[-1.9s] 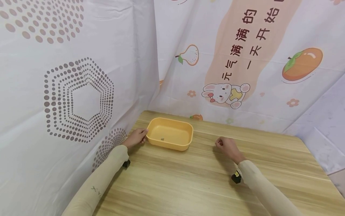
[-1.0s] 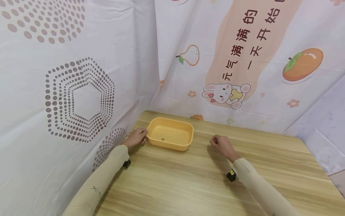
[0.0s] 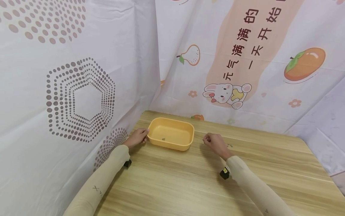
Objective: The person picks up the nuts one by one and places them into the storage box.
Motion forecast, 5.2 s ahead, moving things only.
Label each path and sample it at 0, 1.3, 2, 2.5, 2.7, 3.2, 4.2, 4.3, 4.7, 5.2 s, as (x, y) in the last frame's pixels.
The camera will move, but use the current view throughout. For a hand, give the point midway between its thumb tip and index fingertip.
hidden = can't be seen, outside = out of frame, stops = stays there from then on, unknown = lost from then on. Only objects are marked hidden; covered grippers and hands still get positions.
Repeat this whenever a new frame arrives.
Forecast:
small metal nut: (204, 140) (194, 138) (192, 138) (161, 140) stops
right hand: (203, 141) (194, 139) (190, 140) (191, 140) (192, 140) (200, 141) (217, 144) (220, 145) (226, 147) (232, 149)

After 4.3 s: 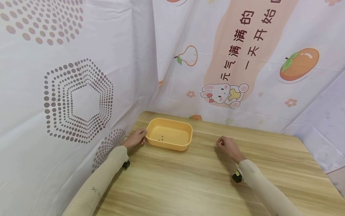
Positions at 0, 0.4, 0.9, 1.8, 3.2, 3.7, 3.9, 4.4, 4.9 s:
right hand: (218, 145) (224, 147) (230, 149) (231, 149) (232, 149) (233, 149) (233, 150) (232, 149) (230, 146)

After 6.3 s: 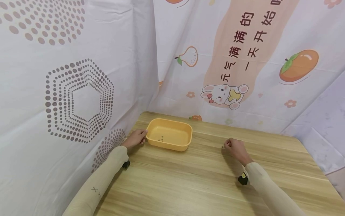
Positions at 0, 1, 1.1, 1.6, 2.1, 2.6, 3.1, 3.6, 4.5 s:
small metal nut: (225, 145) (219, 144) (218, 143) (216, 142) (213, 141) (210, 141) (206, 140) (203, 140) (196, 140)
right hand: (225, 145) (219, 144) (218, 143) (216, 143) (213, 142) (210, 142) (206, 141) (203, 141) (195, 141)

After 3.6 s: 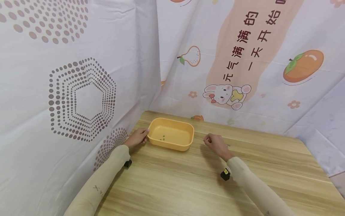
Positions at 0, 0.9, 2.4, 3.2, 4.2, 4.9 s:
small metal nut: (204, 140) (198, 140) (191, 140) (159, 138) stops
right hand: (204, 141) (197, 141) (190, 141) (193, 142) (209, 145) (222, 147)

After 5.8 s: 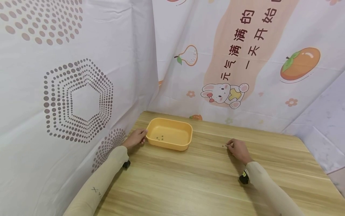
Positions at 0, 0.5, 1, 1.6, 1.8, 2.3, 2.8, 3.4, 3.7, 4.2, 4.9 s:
small metal nut: (227, 145) (227, 145) (228, 146) (228, 146) (228, 146) (228, 146) (227, 145) (226, 144) (225, 144) (221, 141) (216, 139)
right hand: (227, 146) (228, 147) (229, 148) (231, 148) (231, 148) (231, 149) (229, 147) (228, 146) (226, 146) (223, 143) (218, 142)

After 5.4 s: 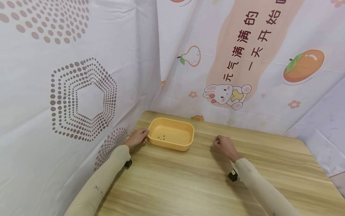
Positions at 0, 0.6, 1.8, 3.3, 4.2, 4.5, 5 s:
small metal nut: (213, 142) (210, 141) (200, 140) (192, 139) (172, 137) stops
right hand: (215, 144) (210, 142) (200, 141) (191, 140) (191, 141) (193, 141) (202, 143)

